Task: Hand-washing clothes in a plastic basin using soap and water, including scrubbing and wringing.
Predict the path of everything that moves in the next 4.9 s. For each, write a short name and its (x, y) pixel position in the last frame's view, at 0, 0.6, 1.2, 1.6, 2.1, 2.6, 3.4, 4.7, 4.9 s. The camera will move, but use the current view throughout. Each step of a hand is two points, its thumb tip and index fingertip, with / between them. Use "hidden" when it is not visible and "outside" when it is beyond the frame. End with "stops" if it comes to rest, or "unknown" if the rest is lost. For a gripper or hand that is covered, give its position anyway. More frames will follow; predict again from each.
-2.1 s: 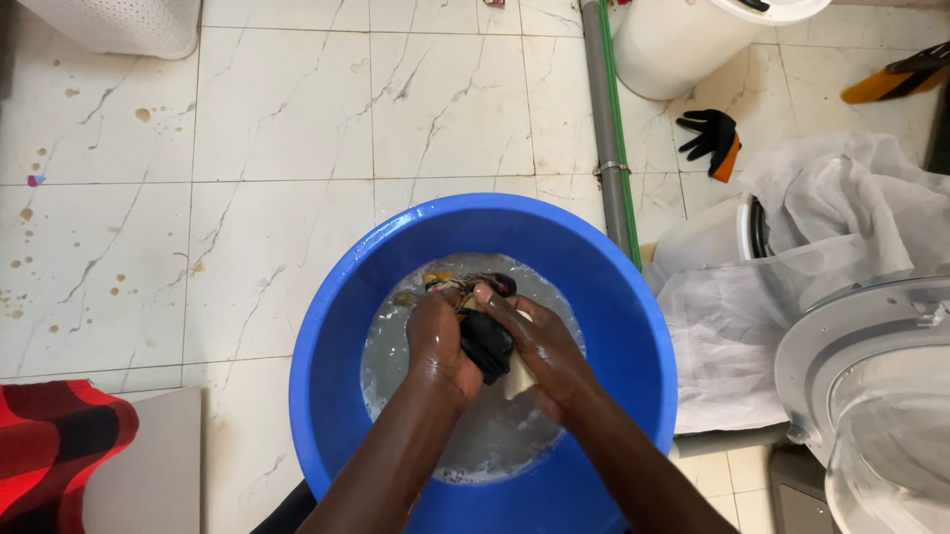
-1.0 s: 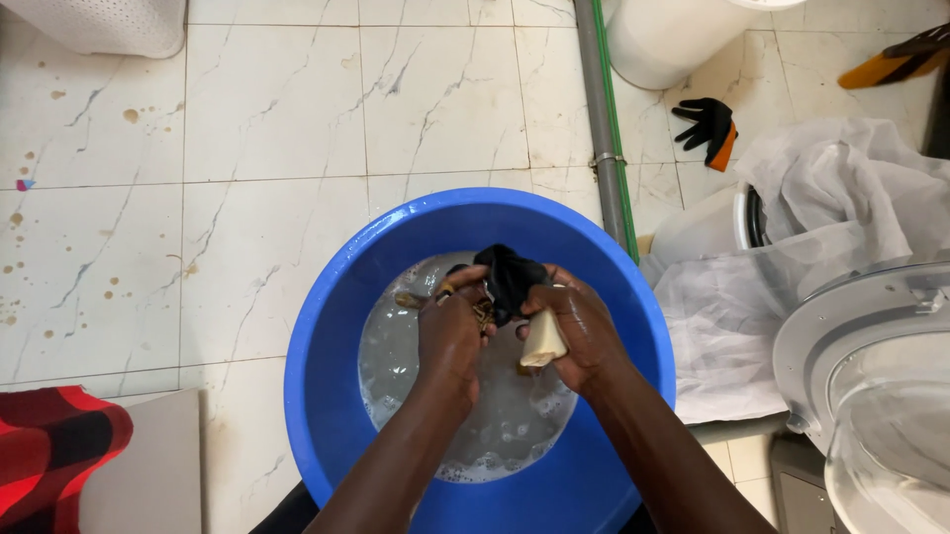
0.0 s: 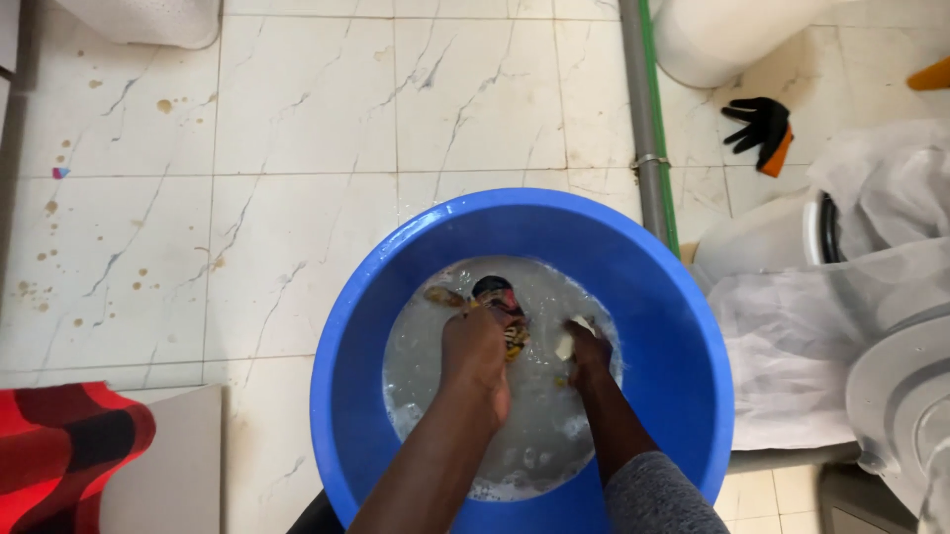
cream soap bar: (568, 341) (534, 344) (594, 309) (571, 327) (568, 322) (572, 332) (663, 308) (625, 339) (617, 334)
red, white and yellow patterned sock: (502, 314) (512, 307) (532, 301) (530, 311) (514, 321) (516, 343) (577, 315) (515, 293) (523, 291)
left hand: (480, 308)/(479, 308) (515, 324)/(528, 318) (586, 308)/(569, 325) (519, 336)/(537, 335) (503, 339)/(520, 320) (478, 306)/(510, 319) (582, 269)/(578, 303) (505, 309)/(507, 273) (534, 309)/(520, 270)
right hand: (567, 321)/(580, 323) (543, 351)/(542, 338) (537, 307)/(552, 297) (524, 327)/(535, 321) (530, 314)/(535, 315) (524, 343)/(535, 320) (603, 289)/(629, 260) (560, 324)/(573, 308) (571, 314)/(583, 300)

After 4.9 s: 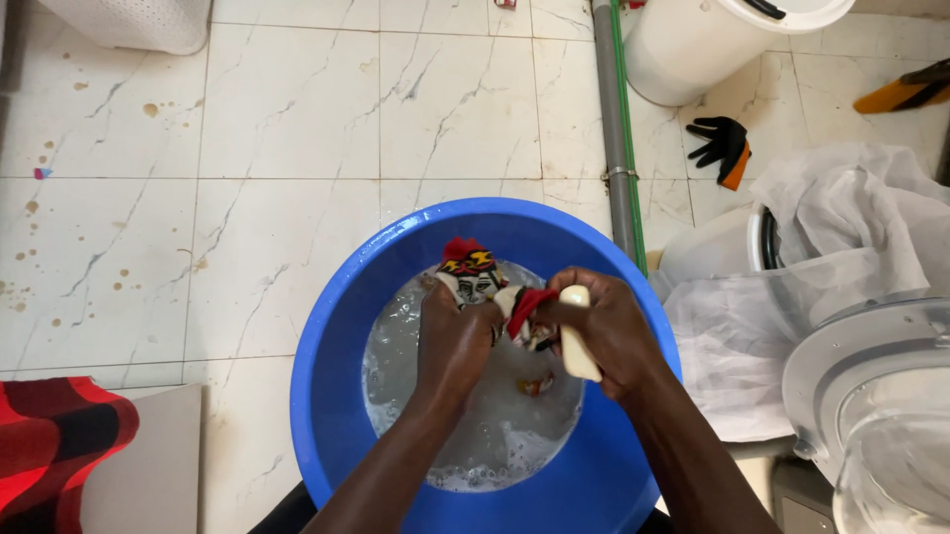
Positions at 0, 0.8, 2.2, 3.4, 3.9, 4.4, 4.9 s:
cream soap bar: (576, 332) (551, 336) (518, 334) (558, 306) (540, 318) (552, 300) (495, 361)
red, white and yellow patterned sock: (493, 294) (509, 293) (459, 288) (521, 357) (506, 432) (529, 334) (462, 320)
left hand: (502, 310)/(491, 274) (529, 303)/(530, 302) (451, 294)/(476, 305) (512, 325)/(537, 345) (522, 338)/(530, 329) (522, 314)/(519, 303) (481, 320)/(479, 334)
right hand: (535, 314)/(546, 301) (545, 304)/(540, 284) (466, 324)/(503, 306) (520, 284)/(529, 302) (510, 298)/(523, 306) (512, 347)/(516, 297) (488, 362)/(487, 353)

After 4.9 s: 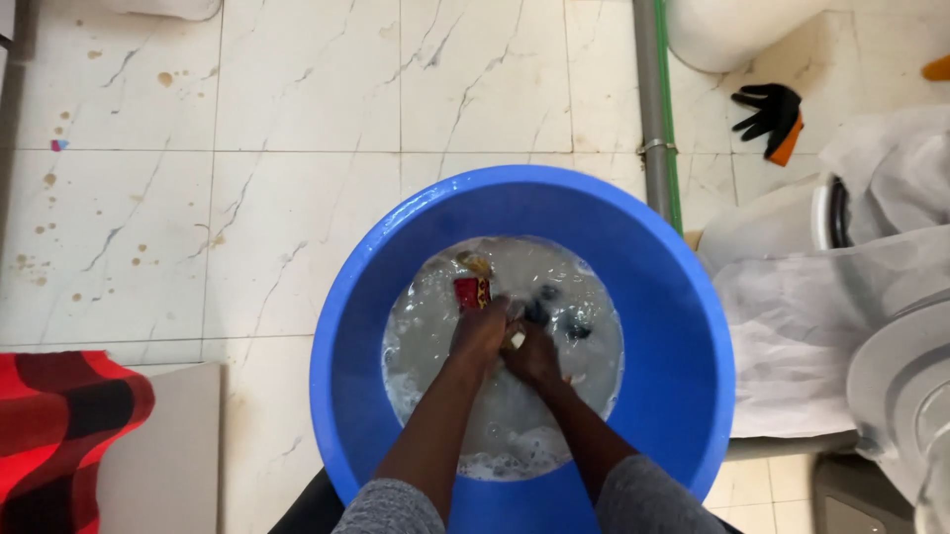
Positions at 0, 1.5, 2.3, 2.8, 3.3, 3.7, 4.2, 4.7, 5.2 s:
cream soap bar: (515, 340) (553, 325) (550, 328) (579, 297) (553, 356) (571, 298) (572, 326) (532, 356) (611, 296)
red, white and yellow patterned sock: (482, 297) (519, 321) (513, 434) (527, 344) (528, 318) (541, 320) (537, 346) (538, 300) (538, 319)
left hand: (503, 296)/(500, 311) (526, 318)/(535, 316) (548, 297)/(536, 314) (524, 302)/(540, 308) (515, 257)/(516, 295) (528, 296)/(514, 301) (535, 319)/(553, 323) (528, 290)/(541, 276) (517, 284)/(536, 285)
right hand: (508, 341)/(507, 331) (531, 319)/(532, 307) (524, 336)/(522, 329) (534, 285)/(548, 285) (545, 313)/(546, 311) (526, 308)/(534, 298) (532, 306)/(551, 298) (494, 356)/(520, 309) (606, 257)/(596, 248)

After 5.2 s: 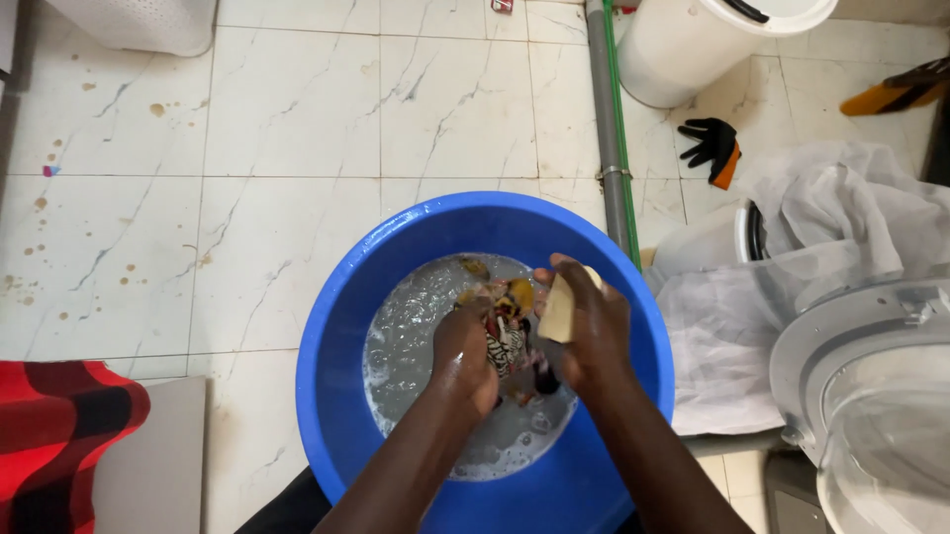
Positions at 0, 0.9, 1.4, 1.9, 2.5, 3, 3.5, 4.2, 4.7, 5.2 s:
cream soap bar: (564, 306) (537, 318) (560, 297) (548, 308) hidden hidden hidden hidden hidden hidden
red, white and yellow patterned sock: (503, 329) (501, 336) (526, 359) (508, 357) (505, 339) (488, 315) (513, 303) (473, 327) (464, 324) (482, 353)
left hand: (484, 298)/(501, 300) (515, 295)/(531, 308) (516, 307)/(533, 310) (518, 286)/(519, 335) (507, 279)/(518, 286) (438, 261)/(451, 265) (467, 283)/(479, 289) (493, 330)/(501, 337) (468, 309)/(472, 305) (477, 336)/(498, 347)
right hand: (557, 271)/(551, 265) (519, 315)/(517, 321) (527, 274)/(544, 286) (531, 276)/(550, 274) (531, 321)/(526, 322) (527, 332)/(502, 324) (584, 301)/(564, 280) (501, 342)/(504, 341) (493, 371)/(497, 365) (484, 338)/(490, 365)

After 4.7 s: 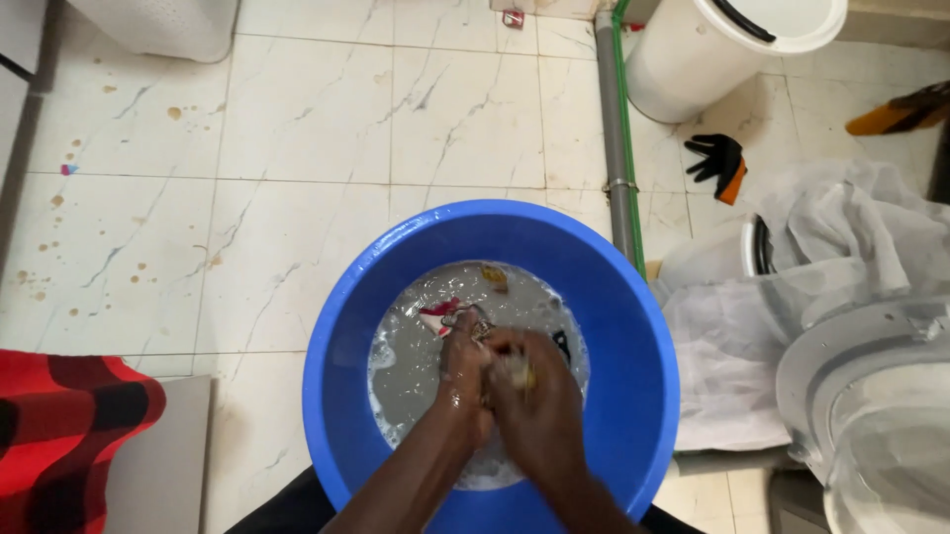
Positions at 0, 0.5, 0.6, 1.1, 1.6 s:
red, white and yellow patterned sock: (472, 332) (489, 361) (488, 337) (534, 292) (537, 325)
left hand: (475, 317)/(479, 313) (483, 344)/(505, 355) (502, 333)/(510, 354) (517, 337)/(506, 332) (512, 365)/(522, 305)
right hand: (502, 379)/(505, 373) (492, 346)/(497, 374) (504, 311)/(506, 359) (539, 273)/(531, 273) (553, 302)/(582, 302)

